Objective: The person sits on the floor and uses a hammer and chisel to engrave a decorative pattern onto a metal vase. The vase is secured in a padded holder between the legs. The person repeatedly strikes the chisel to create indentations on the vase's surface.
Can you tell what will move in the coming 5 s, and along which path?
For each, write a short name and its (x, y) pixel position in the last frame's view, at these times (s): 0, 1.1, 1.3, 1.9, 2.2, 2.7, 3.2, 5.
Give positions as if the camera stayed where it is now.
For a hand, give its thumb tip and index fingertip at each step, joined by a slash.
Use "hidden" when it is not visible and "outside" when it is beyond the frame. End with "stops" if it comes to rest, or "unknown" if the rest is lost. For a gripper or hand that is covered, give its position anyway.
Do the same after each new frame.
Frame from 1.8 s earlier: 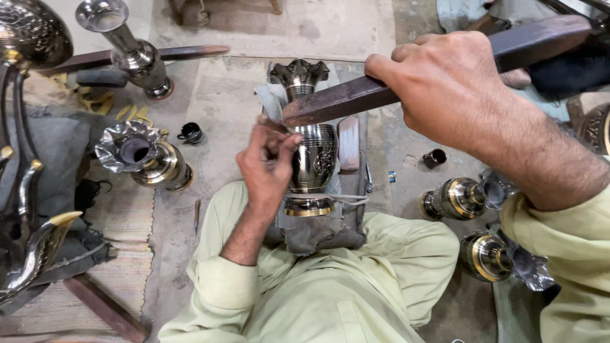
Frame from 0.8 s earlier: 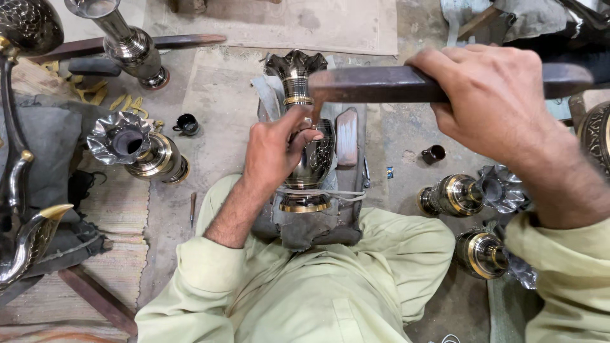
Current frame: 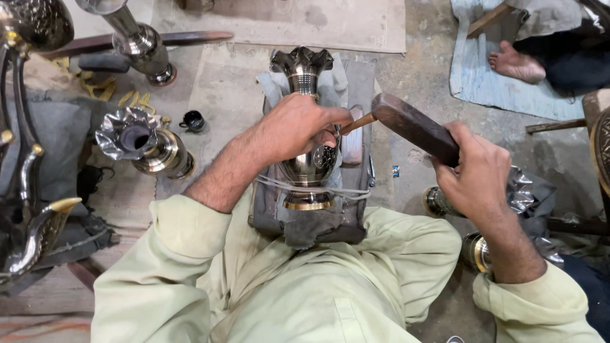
dark wooden striking stick: (440, 145) (446, 111) (440, 122) (429, 135) (421, 82) (344, 53) (328, 57) (373, 243)
small brown chisel: (352, 127) (327, 117) (331, 126) (300, 112) (301, 117) (278, 126) (269, 132) hidden
left hand: (338, 143)/(344, 127) (323, 139)/(319, 119) (320, 143)/(326, 125) (309, 129)/(302, 106) (301, 133)/(298, 115) (293, 136)/(282, 128) (292, 140)/(279, 135) outside
right hand: (434, 155)/(443, 132) (437, 124)/(435, 97) (439, 135)/(435, 109) (430, 154)/(427, 126) (412, 88)/(401, 62) (348, 64)/(326, 48) (323, 70)/(302, 52) (356, 233)/(357, 236)

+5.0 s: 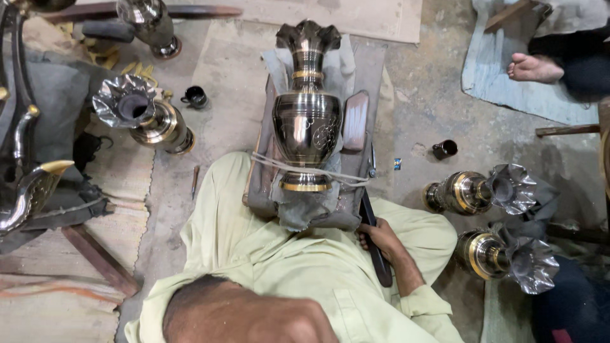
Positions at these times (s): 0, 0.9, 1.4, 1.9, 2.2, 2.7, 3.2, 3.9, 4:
dark wooden striking stick: (375, 238) (400, 134) (429, 115) (436, 107) (380, 88) (420, 70) (425, 83) (415, 121) (433, 114)
small brown chisel: hidden (280, 140) (301, 140) (291, 134) (273, 132) (284, 131) (297, 141) (313, 127) (312, 126)
left hand: outside (292, 145)/(281, 135) (297, 148)/(302, 137) (300, 142)/(289, 128) (290, 139)/(277, 131) (296, 142)/(283, 132) (297, 147)/(292, 139) (308, 142)/(314, 116) (299, 143)/(315, 120)
right hand: (358, 227)/(359, 230) (391, 143)/(395, 113) (417, 125)/(391, 92) (417, 112)/(392, 83) (378, 86)/(356, 58) (390, 81)/(359, 63) (407, 94)/(377, 74) (406, 131)/(413, 101) (421, 116)/(431, 89)

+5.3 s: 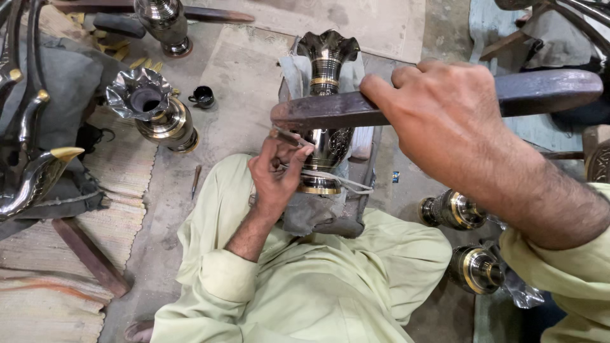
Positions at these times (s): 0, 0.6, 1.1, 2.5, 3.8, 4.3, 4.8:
dark wooden striking stick: (437, 101) (431, 162) (442, 167) (415, 128) (439, 163) (448, 153) (458, 128)
small brown chisel: (291, 139) (348, 139) (353, 145) (305, 143) (345, 135) (344, 136) (309, 128)
left hand: (304, 144)/(292, 135) (328, 153)/(351, 132) (322, 155)/(348, 143) (319, 148)/(308, 145) (334, 149)/(346, 131) (324, 147)/(337, 133) (318, 140)/(313, 122)
right hand: (401, 101)/(379, 82) (417, 171)/(428, 143) (438, 172)/(440, 147) (416, 129)/(412, 101) (441, 176)/(445, 150) (440, 160)/(438, 130) (443, 140)/(432, 106)

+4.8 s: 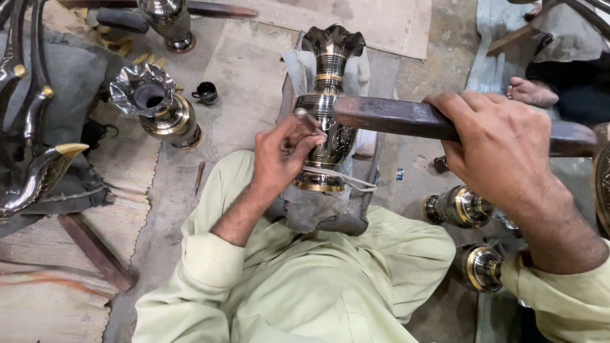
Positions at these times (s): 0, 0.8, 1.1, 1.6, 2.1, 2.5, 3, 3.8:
dark wooden striking stick: (464, 125) (435, 94) (470, 107) (460, 124) (462, 120) (408, 171) (387, 230) (458, 138)
small brown chisel: (311, 125) (315, 133) (325, 131) (303, 126) (306, 144) (270, 120) (369, 99) (377, 109)
left hand: (320, 137)/(315, 119) (320, 140)/(312, 132) (328, 142)/(319, 128) (320, 139)/(312, 127) (312, 149)/(304, 144) (294, 138)/(283, 114) (360, 124)/(364, 99) (357, 130)/(368, 104)
right hand: (448, 138)/(437, 102) (413, 96)/(390, 74) (445, 110)/(426, 82) (445, 142)/(433, 100) (429, 111)/(405, 94) (390, 193)/(398, 177) (379, 225)/(372, 212) (447, 144)/(459, 116)

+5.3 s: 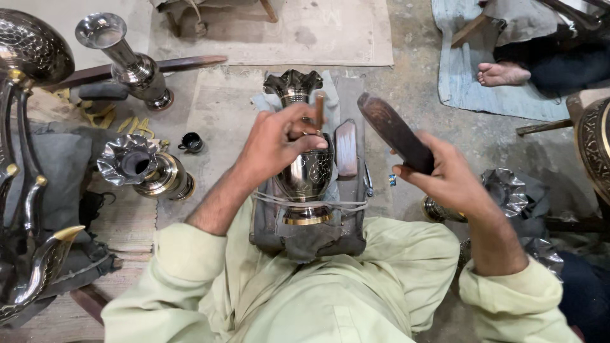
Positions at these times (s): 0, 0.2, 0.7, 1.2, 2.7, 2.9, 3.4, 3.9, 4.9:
dark wooden striking stick: (410, 149) (404, 162) (424, 163) (425, 175) (396, 95) (403, 107) (437, 100) (425, 101) (397, 82)
small brown chisel: (319, 115) (346, 131) (357, 143) (355, 140) (293, 134) (262, 129) (327, 125) (322, 128) (287, 150)
left hand: (320, 142)/(316, 122) (332, 157)/(337, 133) (336, 160)/(351, 140) (333, 157)/(347, 134) (310, 151)/(291, 151) (291, 135)/(279, 125) (320, 149)/(318, 128) (320, 148)/(313, 129) (301, 153)/(287, 148)
right hand: (393, 170)/(398, 151) (390, 183)/(395, 168) (415, 170)/(426, 151) (414, 190)/(429, 175) (382, 104)/(366, 78) (401, 121)/(389, 96) (421, 109)/(434, 86) (419, 107)/(411, 83) (366, 91)/(337, 81)

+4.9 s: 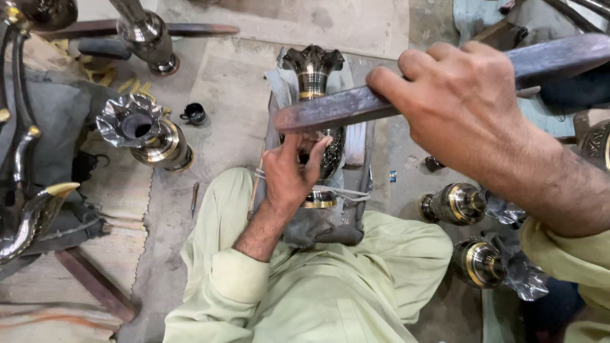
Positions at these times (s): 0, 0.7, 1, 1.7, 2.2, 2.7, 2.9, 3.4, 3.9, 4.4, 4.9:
dark wooden striking stick: (443, 84) (433, 98) (411, 160) (463, 167) (447, 122) (411, 78) (404, 82) (388, 88) (434, 92) (409, 149) (448, 159)
small brown chisel: (307, 136) (268, 129) (247, 125) (357, 124) (345, 120) (298, 125) (296, 135) (290, 146) (286, 164) (331, 112) (367, 138)
left hand: (321, 142)/(308, 135) (295, 133)/(281, 122) (273, 140)/(262, 118) (340, 143)/(348, 121) (335, 142)/(334, 120) (312, 137)/(297, 127) (311, 139)/(296, 133) (308, 150)/(294, 145) (305, 153)/(293, 145) (327, 137)/(328, 113) (343, 151)/(356, 134)
right hand: (407, 88)/(381, 73) (422, 113)/(404, 86) (392, 185)/(397, 169) (426, 166)/(442, 153) (438, 131)/(441, 100) (403, 89)/(387, 61) (387, 91)/(364, 65) (356, 103)/(347, 87) (364, 117)/(350, 100) (397, 168)/(406, 149) (431, 170)/(447, 152)

